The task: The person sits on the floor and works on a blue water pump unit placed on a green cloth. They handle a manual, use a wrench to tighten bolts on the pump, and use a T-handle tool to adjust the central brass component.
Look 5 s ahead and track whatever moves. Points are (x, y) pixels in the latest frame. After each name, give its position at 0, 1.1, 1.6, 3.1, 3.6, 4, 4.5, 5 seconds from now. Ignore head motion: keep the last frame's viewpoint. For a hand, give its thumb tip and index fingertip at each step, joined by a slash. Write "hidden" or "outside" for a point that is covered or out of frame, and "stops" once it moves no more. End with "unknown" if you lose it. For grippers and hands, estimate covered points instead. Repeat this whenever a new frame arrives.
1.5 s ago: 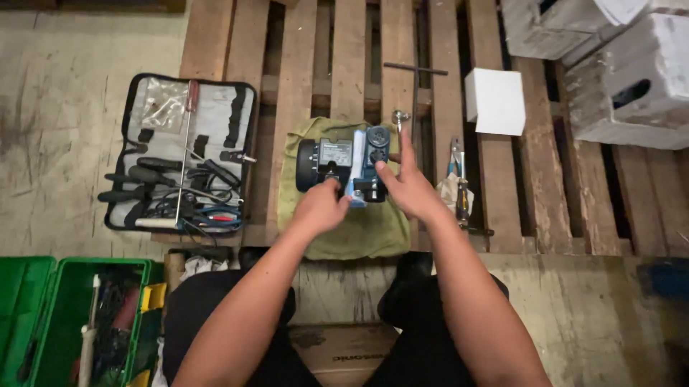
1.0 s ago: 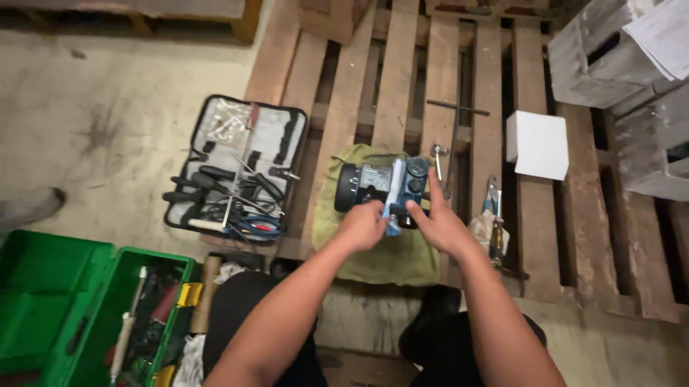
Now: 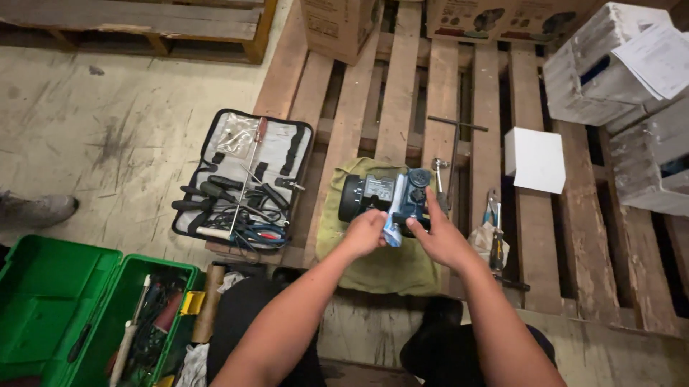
blue water pump: (384, 198) (393, 204) (387, 215) (389, 204) (376, 195) (375, 194) (384, 209) (376, 204)
blue and white paper manual: (395, 212) (381, 253) (411, 198) (433, 226) (432, 234) (423, 239) stops
left hand: (384, 214)/(388, 226) (370, 251)/(361, 258) (360, 184)/(361, 171) (436, 233)/(395, 187) (410, 224)/(390, 196) (402, 227)/(386, 196) (363, 169)/(381, 178) (342, 156)/(363, 183)
right hand: (409, 219)/(428, 189) (420, 217)/(433, 187) (435, 206)/(438, 186) (428, 249)/(446, 227) (430, 238)/(452, 230) (421, 172)/(401, 169) (410, 184)/(405, 179) (408, 170)/(405, 170)

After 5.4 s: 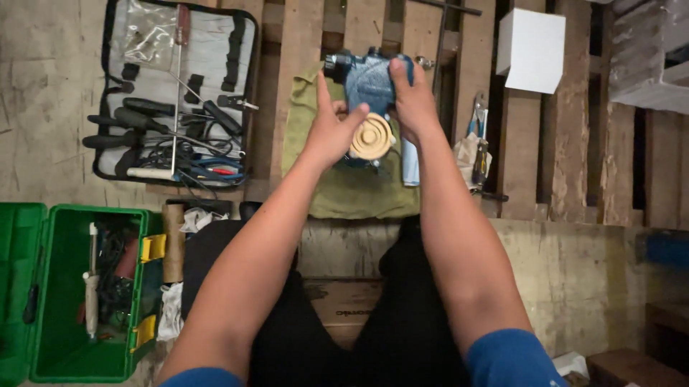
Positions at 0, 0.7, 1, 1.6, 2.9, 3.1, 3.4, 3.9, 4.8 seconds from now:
blue water pump: (368, 105) (368, 107) (369, 105) (379, 102) (394, 158) stops
blue and white paper manual: (410, 161) (410, 161) (410, 161) (413, 153) (403, 117) (404, 111) (391, 101) (406, 87) (429, 110)
left hand: (362, 112)/(317, 76) (362, 127)/(337, 93) (363, 124)/(337, 92) (366, 129)/(340, 95) (354, 132)/(359, 59) (355, 131)/(344, 55) (371, 127)/(347, 115) (351, 103)/(353, 97) (361, 109)/(391, 89)
right hand: (397, 64)/(394, 63) (389, 80)/(389, 81) (385, 96)/(393, 88) (403, 168)/(427, 148) (448, 100)/(443, 97) (455, 92)/(447, 91) (443, 100)/(443, 95) (394, 118)/(420, 101) (454, 107)/(453, 97)

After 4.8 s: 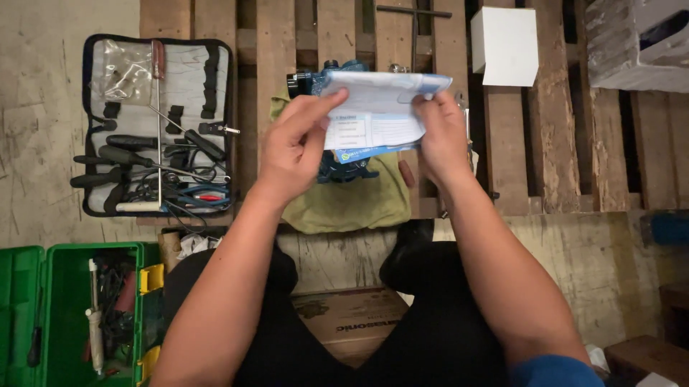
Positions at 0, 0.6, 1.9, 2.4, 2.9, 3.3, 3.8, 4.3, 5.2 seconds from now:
blue water pump: (344, 163) (344, 163) (320, 156) (328, 152) (393, 125) (412, 130) (382, 148) (397, 148) (369, 132)
blue and white paper manual: (379, 113) (362, 94) (301, 73) (293, 73) (252, 47) (283, 34) (303, 56) (340, 55) (297, 47)
left hand: (320, 119)/(343, 97) (314, 137)/(320, 78) (283, 133)/(279, 69) (277, 131)/(272, 67) (248, 121)/(218, 49) (287, 118)/(249, 42) (296, 141)/(271, 67) (314, 134)/(301, 77) (295, 115)/(265, 54)
right hand: (417, 106)/(415, 96) (400, 117)/(410, 71) (329, 125)/(336, 110) (330, 127)/(349, 104) (439, 132)/(449, 95) (461, 165)/(495, 85) (418, 158)/(423, 100) (434, 162)/(429, 97) (407, 136)/(424, 72)

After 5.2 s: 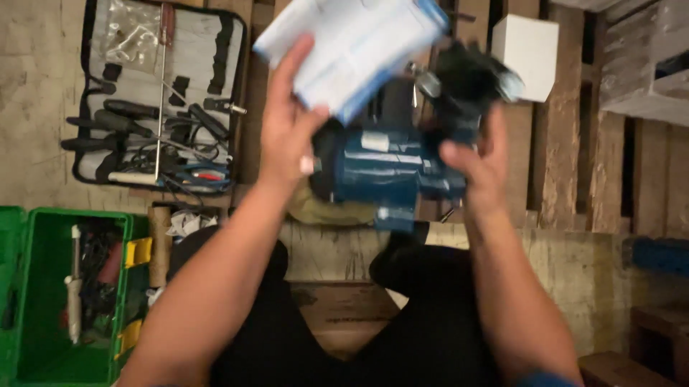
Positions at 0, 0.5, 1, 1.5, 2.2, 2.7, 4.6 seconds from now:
blue water pump: (404, 145) (390, 119) (365, 118) (366, 118) (372, 121) stops
blue and white paper manual: (353, 48) (244, 34) (136, 24) (81, 23) (168, 45) hidden hidden
left hand: (330, 116)/(309, 46) (235, 75)/(225, 40) (133, 55)/(121, 22) (0, 50)/(60, 36) (146, 70)/(146, 83) (148, 56)/(143, 48) unknown
right hand: (442, 155)/(470, 91) (380, 131)/(429, 64) (351, 122)/(400, 68) (349, 117)/(406, 74) (436, 123)/(445, 116) (541, 154)/(539, 149) (510, 158)/(510, 145)

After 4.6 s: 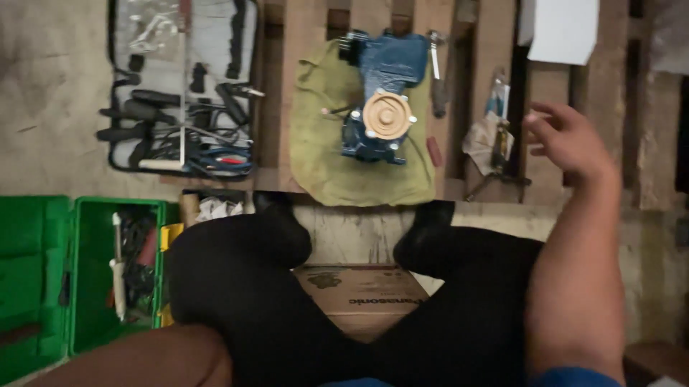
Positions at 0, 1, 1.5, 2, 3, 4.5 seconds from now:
ratchet wrench: (437, 73) (437, 73) (437, 73) (433, 64) (421, 98) (414, 105)
right hand: (533, 122)/(533, 109) (568, 94)/(559, 102) (459, 97)/(461, 95) (430, 99)/(443, 83) (441, 123)/(439, 108) (424, 129)/(431, 127)

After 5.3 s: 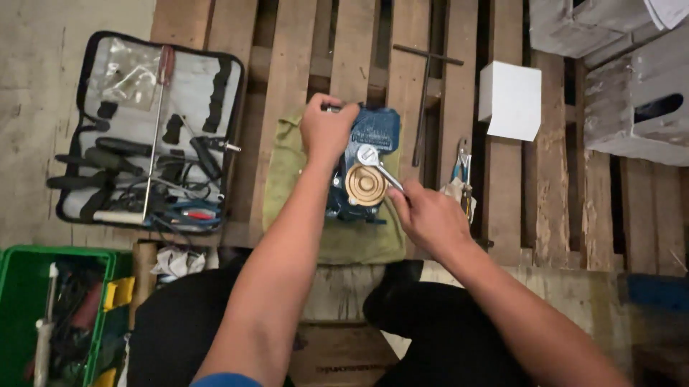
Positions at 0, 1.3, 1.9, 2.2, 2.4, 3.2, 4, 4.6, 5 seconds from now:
blue water pump: (362, 161) (366, 150) (364, 148) (365, 151) (358, 159) (364, 150) (359, 146) (361, 143) (369, 144)
ratchet wrench: (388, 176) (386, 172) (388, 173) (390, 173) (384, 181) (387, 161) (373, 170) stops
left hand: (355, 104)/(339, 102) (395, 196)/(336, 134) (397, 190)/(334, 135) (401, 196)/(333, 137) (394, 191)/(328, 136) (340, 91)/(338, 96) (359, 204)/(329, 154) (351, 160)/(339, 140) (358, 171)/(343, 142)
right hand: (394, 193)/(412, 203) (391, 192)/(406, 199) (396, 196)/(412, 200) (397, 196)/(411, 199) (394, 194)/(409, 198) (401, 184)/(413, 184) (375, 196)/(386, 205) (377, 184)/(385, 200) (379, 184)/(378, 192)

